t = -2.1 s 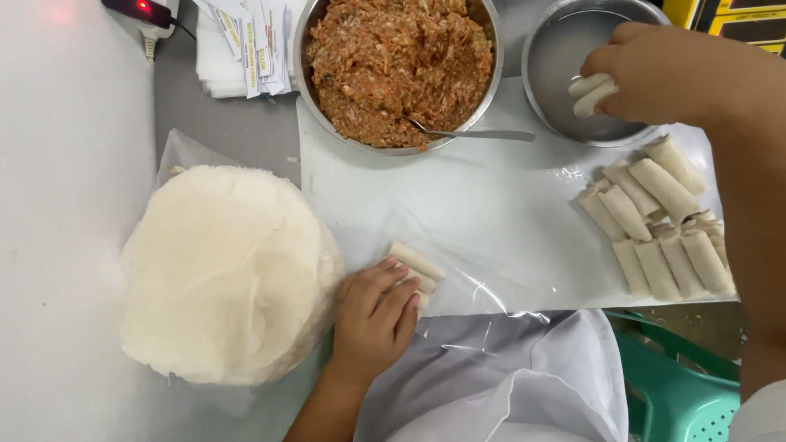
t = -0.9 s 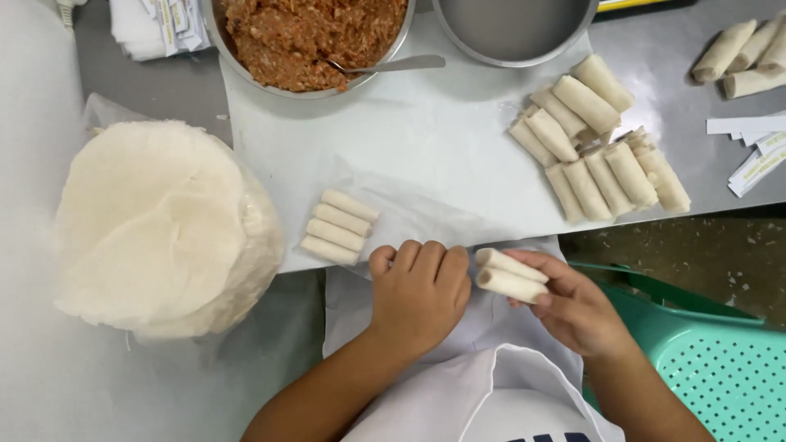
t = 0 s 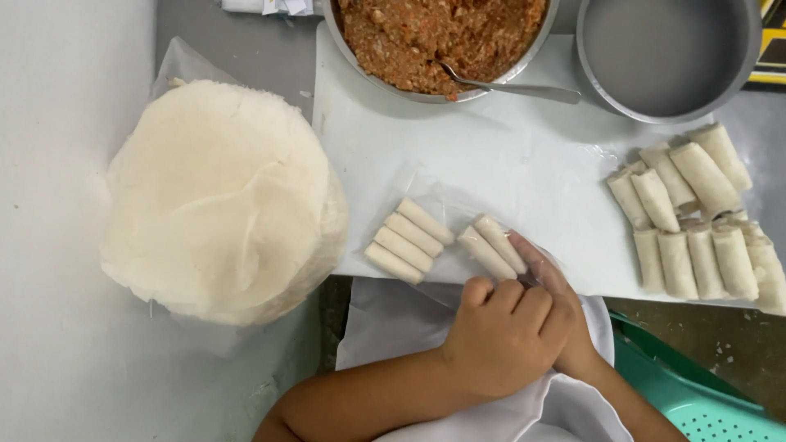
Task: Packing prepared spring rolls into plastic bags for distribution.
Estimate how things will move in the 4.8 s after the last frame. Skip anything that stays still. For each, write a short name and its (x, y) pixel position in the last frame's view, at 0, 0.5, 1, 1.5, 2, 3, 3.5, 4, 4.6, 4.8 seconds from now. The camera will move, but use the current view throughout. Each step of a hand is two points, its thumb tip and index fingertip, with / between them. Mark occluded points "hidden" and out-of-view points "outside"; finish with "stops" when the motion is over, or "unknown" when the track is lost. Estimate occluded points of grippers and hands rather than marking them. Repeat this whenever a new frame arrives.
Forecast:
clear plastic bag of spring rolls: (440, 243) (434, 238) (433, 236) (441, 232) (439, 230) (436, 227) (438, 228) (438, 234) (442, 240) (444, 243)
pair of spring rolls: (493, 248) (477, 235) (468, 220) (444, 205) (434, 198) stops
left hand: (535, 299)/(546, 308) (527, 291)/(541, 296) (568, 271)/(577, 269) (568, 288)/(575, 297) (565, 294)/(569, 310) (559, 278)/(569, 291) (567, 283)/(582, 286) (536, 307)/(559, 306) (540, 311)/(554, 325) (529, 318)/(542, 330)
right hand: (528, 273)/(508, 237) (506, 260)/(500, 251) (492, 247)/(492, 221) (470, 266)/(471, 221) (466, 257)/(469, 226) (487, 247)/(507, 251) (503, 253)/(519, 267) (478, 265)/(471, 276) (455, 262)/(432, 260) (465, 263)/(463, 272)

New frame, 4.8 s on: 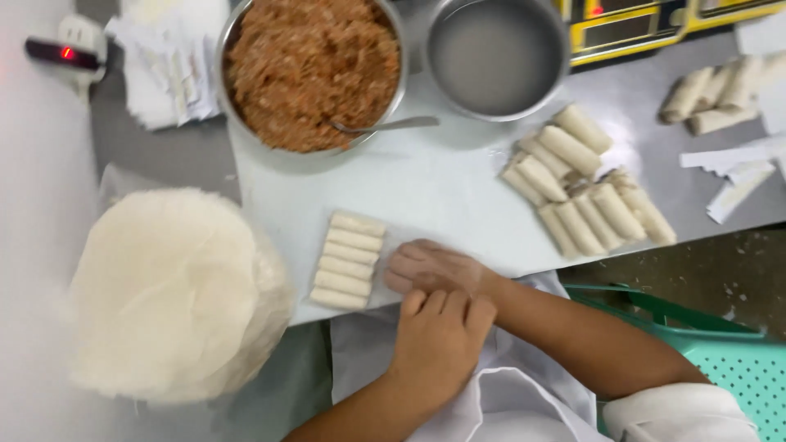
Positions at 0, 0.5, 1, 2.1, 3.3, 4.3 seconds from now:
clear plastic bag of spring rolls: (372, 265) (378, 268) (372, 267) (428, 257) outside (78, 160)
left hand: (463, 310)/(474, 316) (459, 309)/(476, 310) (460, 336)/(447, 323) (369, 317)/(370, 336) outside (166, 99)/(141, 103)
right hand: (404, 277)/(406, 286) (393, 272)/(397, 284) (472, 307)/(444, 286) (565, 286)/(503, 264) (480, 247)/(463, 239) (477, 254)/(459, 249)

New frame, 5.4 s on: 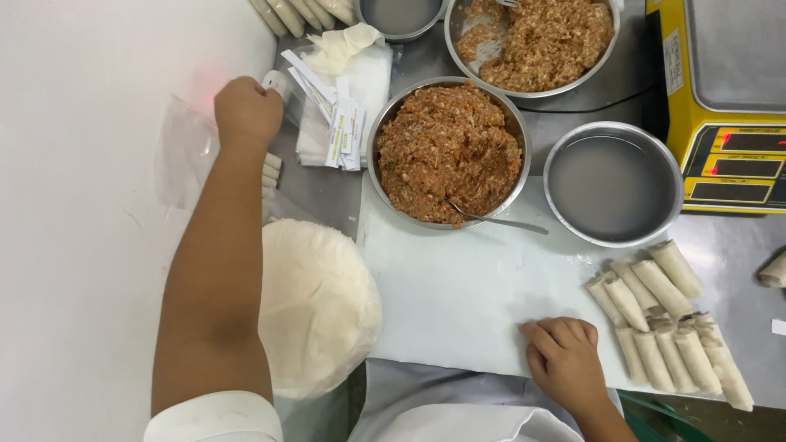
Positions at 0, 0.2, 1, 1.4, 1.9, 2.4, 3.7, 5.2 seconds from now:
empty clear plastic bag: (285, 104) (281, 92) (513, 307) (481, 298) stops
single spring roll: hidden hidden hidden (705, 359) (696, 370) outside hidden outside
pair of spring rolls: hidden hidden hidden hidden hidden (711, 358) (672, 349) (779, 96)
left hand: (263, 96)/(259, 107) (244, 78)/(239, 92) (504, 365)/(495, 373) (476, 346)/(474, 348) (475, 343)/(473, 345) (472, 344)/(470, 345) (472, 340)/(467, 343) (465, 339)/(461, 342)
right hand: (537, 342)/(523, 330) (537, 342)/(524, 330) (656, 376)/(642, 358) (682, 366)/(703, 331) (671, 374)/(695, 353) outside (638, 360)/(662, 338) outside

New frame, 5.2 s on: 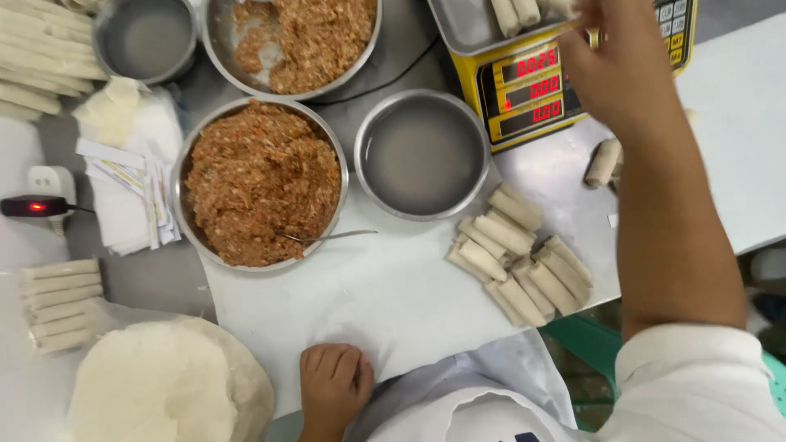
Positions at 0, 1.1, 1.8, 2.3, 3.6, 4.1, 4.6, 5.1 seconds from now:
small bunch of spring rolls: (565, 268) (573, 267) (583, 247) (597, 256) (589, 264) (630, 263) (607, 254) (551, 250)
single spring roll: hidden hidden hidden (488, 240) (488, 240) (488, 240) (508, 234) (515, 237)
left hand: (361, 355)/(359, 359) (364, 353)/(363, 360) (365, 355)/(363, 360) (365, 355)/(363, 361) (367, 354)/(364, 356) (477, 331)/(474, 312) (497, 249)/(513, 232) (510, 244)/(507, 215)
right hand: (564, 32)/(562, 11) (560, 260)/(556, 240) (569, 251)/(592, 225) (582, 257)/(584, 229) (589, 269)/(581, 235) (610, 250)/(619, 228) (587, 254)/(581, 240) (516, 263)/(541, 212)

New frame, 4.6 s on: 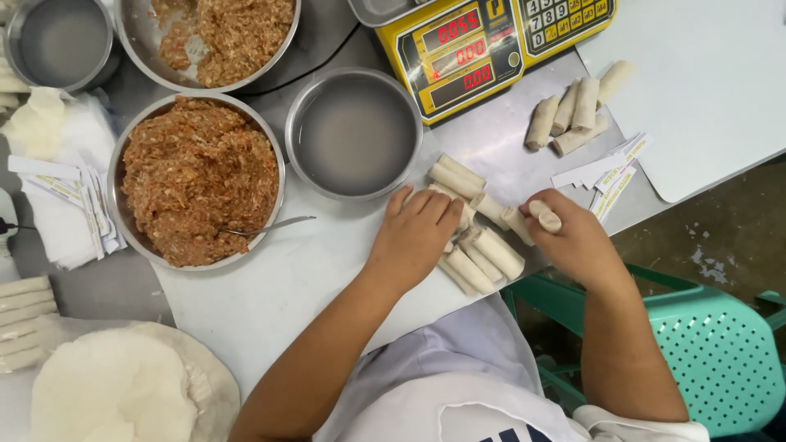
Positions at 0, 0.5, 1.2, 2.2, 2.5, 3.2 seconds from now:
empty clear plastic bag: (301, 301) (301, 301) (301, 301) (301, 301) (301, 301) (2, 273)
small bunch of spring rolls: (545, 217) (477, 217) outside outside stops
left hand: (443, 224)/(457, 206) (438, 217)/(439, 189) (303, 348)/(303, 339) (327, 362)/(316, 345) (323, 374)/(331, 368) outside
right hand: (530, 220)/(524, 207) (448, 234)/(470, 182) outside outside (392, 331)/(351, 290) (85, 281)/(58, 272)

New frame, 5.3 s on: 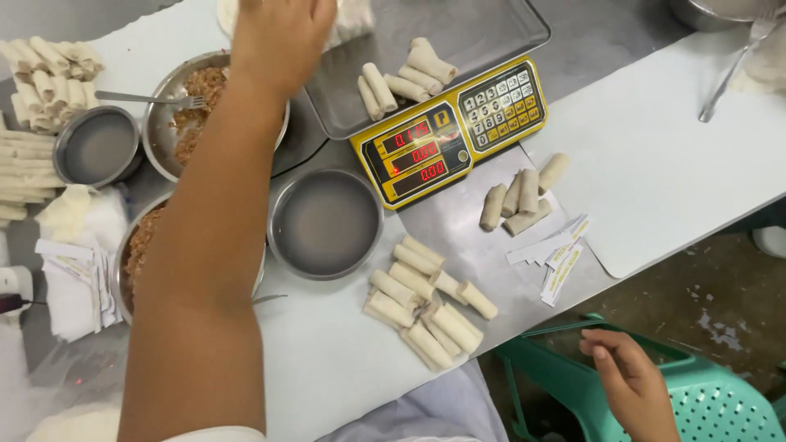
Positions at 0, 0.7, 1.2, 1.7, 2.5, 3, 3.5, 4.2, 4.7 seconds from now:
clear plastic bag of spring rolls: hidden (342, 60) (344, 57) (277, 175) (285, 364) (299, 361) (286, 369) stops
small bunch of spring rolls: (427, 68) (427, 68) (427, 68) (427, 68) (419, 70) (413, 71) (328, 215) (210, 413) (210, 413)
right hand: (599, 345)/(584, 336) (580, 334)/(567, 324) (580, 338)/(567, 328) (576, 324)/(565, 314) (456, 233)/(443, 208) (402, 103)/(397, 65) unknown

